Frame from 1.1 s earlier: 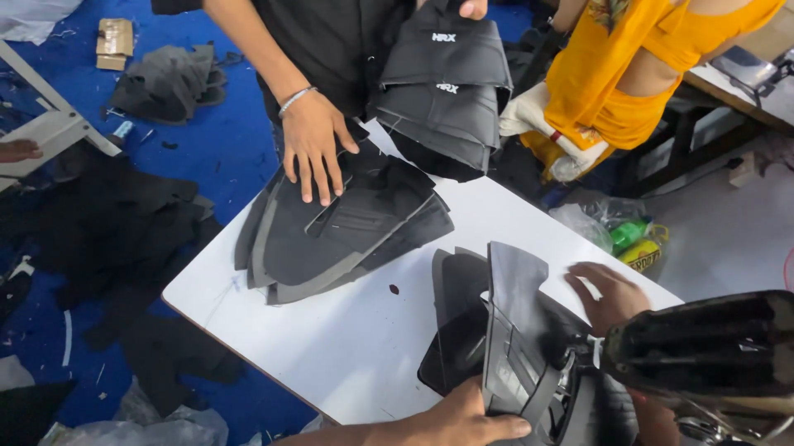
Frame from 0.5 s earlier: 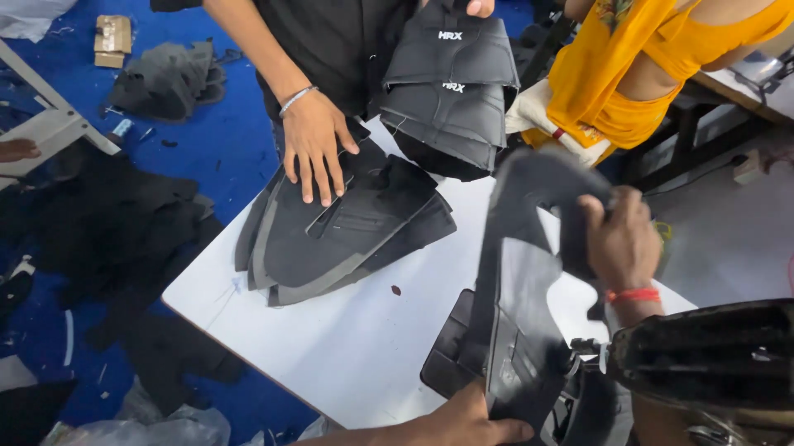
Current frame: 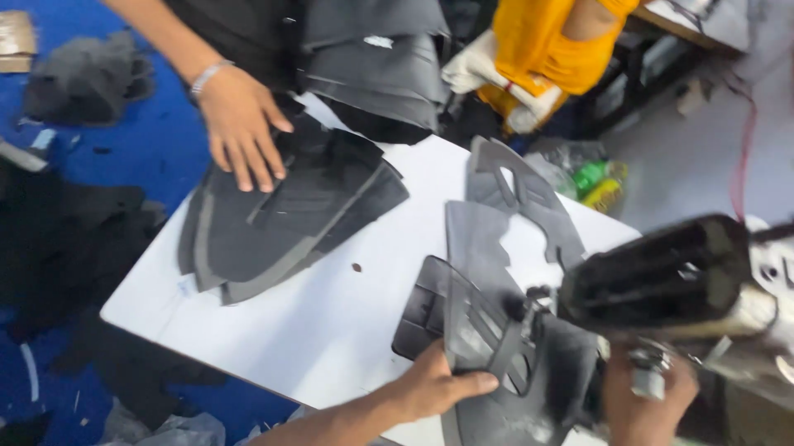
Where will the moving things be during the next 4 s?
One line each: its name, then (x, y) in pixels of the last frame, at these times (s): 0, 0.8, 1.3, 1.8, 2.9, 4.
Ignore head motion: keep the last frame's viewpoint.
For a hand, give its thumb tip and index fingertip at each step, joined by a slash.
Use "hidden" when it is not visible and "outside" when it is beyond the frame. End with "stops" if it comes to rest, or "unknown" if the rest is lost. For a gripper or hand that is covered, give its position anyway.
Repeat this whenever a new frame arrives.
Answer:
black shoe upper with grey edging: (499, 337) (487, 315) (497, 299) (498, 291) (494, 318) (503, 319)
left hand: (494, 384)/(503, 360) (497, 367)/(496, 345) (510, 342)/(513, 329) (515, 333)/(504, 315) (523, 291)/(557, 289) (503, 339)/(497, 333)
right hand: (621, 341)/(628, 343) (547, 372)/(522, 323) (539, 363)/(538, 332) (531, 352)/(534, 332) (532, 338)/(550, 336) (532, 355)/(532, 333)

